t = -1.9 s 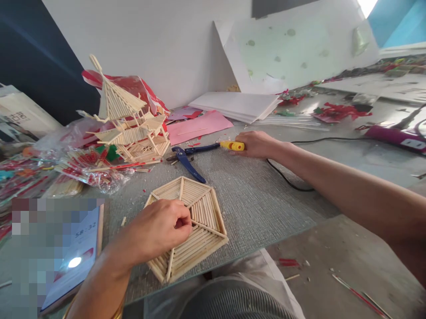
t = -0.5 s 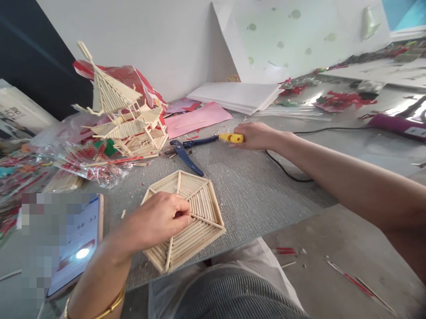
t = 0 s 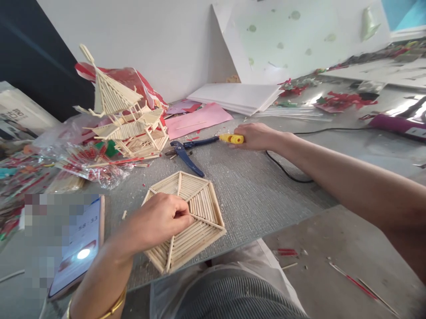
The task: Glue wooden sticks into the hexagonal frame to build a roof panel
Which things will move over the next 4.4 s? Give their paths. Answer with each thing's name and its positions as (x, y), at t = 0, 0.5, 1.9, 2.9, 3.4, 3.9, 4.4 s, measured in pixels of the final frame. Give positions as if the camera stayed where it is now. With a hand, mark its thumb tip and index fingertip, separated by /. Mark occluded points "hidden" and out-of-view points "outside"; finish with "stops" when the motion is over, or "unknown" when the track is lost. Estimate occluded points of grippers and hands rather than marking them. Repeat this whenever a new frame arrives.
yellow hot glue gun: (235, 139) (237, 137) (234, 137) (236, 137) (240, 133) (233, 133) (242, 127)
left hand: (188, 217)/(180, 230) (187, 218)/(182, 229) (185, 219)/(182, 229) (183, 221)/(178, 233) (183, 214)/(176, 229) (182, 219)/(171, 237) (164, 175)/(165, 185)

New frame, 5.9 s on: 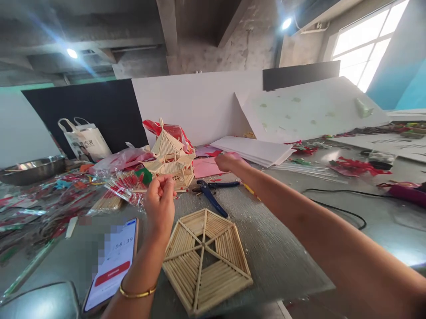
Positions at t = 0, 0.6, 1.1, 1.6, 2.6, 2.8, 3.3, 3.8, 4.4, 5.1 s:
long wooden stick: hidden (216, 184) (213, 202) (216, 215) (215, 235) (215, 236) (221, 250) (221, 246) (221, 216) (178, 174)
left hand: (171, 178)/(172, 177) (216, 199)/(212, 211) (219, 212)/(213, 219) (214, 211)/(208, 220) (218, 233)/(213, 234) (216, 234)/(214, 236) (214, 253)/(216, 258) (212, 249)/(215, 255) (210, 228)/(209, 230) (183, 183)/(182, 186)
right hand: (215, 172)/(215, 169) (210, 184)/(214, 188) (219, 184)/(216, 185) (229, 219)/(234, 225) (229, 243)/(236, 248) (229, 243)/(236, 248) (231, 244)/(234, 248) (233, 240)/(238, 245) (237, 207)/(232, 208) (208, 200)/(213, 196)

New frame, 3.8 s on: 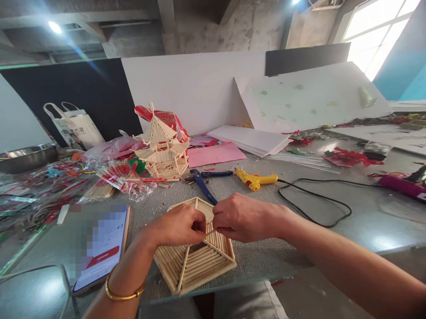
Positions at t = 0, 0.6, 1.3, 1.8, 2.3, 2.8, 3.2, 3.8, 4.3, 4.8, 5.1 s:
blue-handled cutters: (204, 180) (204, 180) (205, 183) (207, 174) (208, 186) (207, 187) (208, 188) (205, 187) (196, 185) stops
long wooden stick: (209, 233) (210, 205) (167, 163) (173, 165) (189, 161) (194, 164) (194, 163) (191, 166) (183, 169) stops
left hand: (200, 236)/(203, 241) (199, 216)/(198, 218) (171, 172)/(171, 175) (174, 179)/(175, 181) (179, 183)/(182, 183) (178, 183)/(182, 184) (179, 183)/(183, 184) (180, 185)/(182, 188) (172, 185)/(176, 188) (177, 184)/(178, 190) (175, 182)/(177, 187)
right hand: (221, 227)/(225, 232) (224, 196)/(220, 197) (201, 189)/(206, 186) (219, 186)/(217, 184) (222, 198)/(216, 193) (222, 198)/(218, 195) (221, 199)/(218, 196) (212, 196)/(216, 195) (199, 196)/(207, 194) (201, 194)/(207, 193) (200, 193)/(207, 191)

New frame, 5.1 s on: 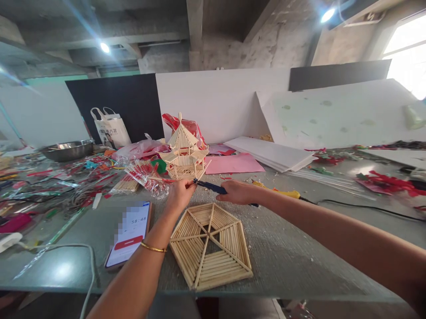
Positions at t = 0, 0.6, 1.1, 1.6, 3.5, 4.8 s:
blue-handled cutters: (215, 188) (213, 189) (212, 193) (211, 193) (228, 188) (228, 188)
long wooden stick: (203, 172) (203, 174) (202, 181) (201, 185) hidden (210, 192)
short wooden stick piece: hidden hidden hidden hidden (199, 175) (219, 247)
left hand: (195, 185)/(195, 191) (194, 186)/(193, 189) (196, 194)/(194, 200) (194, 198)/(192, 202) (203, 185)/(199, 188) (214, 249)/(217, 258)

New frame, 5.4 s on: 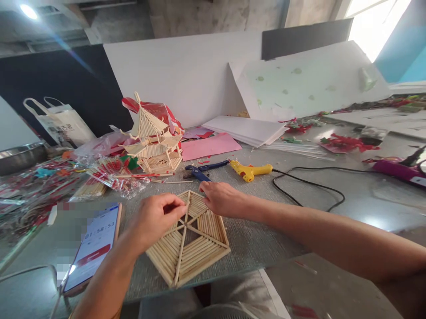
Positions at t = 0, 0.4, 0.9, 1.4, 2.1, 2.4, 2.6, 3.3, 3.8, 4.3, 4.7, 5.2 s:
blue-handled cutters: (201, 172) (204, 177) (196, 167) (205, 170) (200, 177) (199, 177) (199, 177) (200, 172) (209, 164) (204, 170) (203, 174) (206, 169)
short wooden stick piece: (188, 206) (171, 169) (162, 160) (172, 164) (176, 169) (177, 169) (176, 169) (174, 164) (200, 222) (197, 229) (197, 228) (191, 196)
left hand: (186, 209)/(185, 214) (172, 170)/(172, 174) (166, 165)/(167, 169) (172, 170)/(171, 169) (178, 172)/(176, 173) (178, 172)/(175, 173) (177, 171)/(175, 173) (178, 171)/(176, 172) (199, 220)/(201, 225) (193, 229)/(198, 233) (192, 229)/(197, 231) (193, 198)/(196, 192)
right hand: (205, 200)/(203, 196) (203, 185)/(210, 174) (206, 175)/(208, 171) (218, 184)/(211, 171) (215, 190)/(212, 185) (215, 190)/(213, 187) (208, 189)/(214, 187) (201, 183)/(211, 183) (208, 176)/(217, 179) (206, 182)/(216, 181) (205, 185)/(215, 183) (206, 180)/(217, 180)

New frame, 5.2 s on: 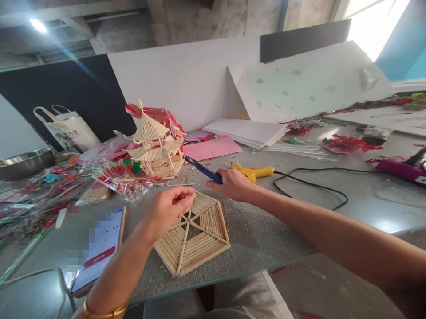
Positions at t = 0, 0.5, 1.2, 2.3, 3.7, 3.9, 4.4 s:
short wooden stick piece: (192, 198) (180, 162) stops
left hand: (195, 201)/(197, 195) (179, 170)/(175, 167) (179, 171)/(176, 168) (180, 171)/(175, 169) stops

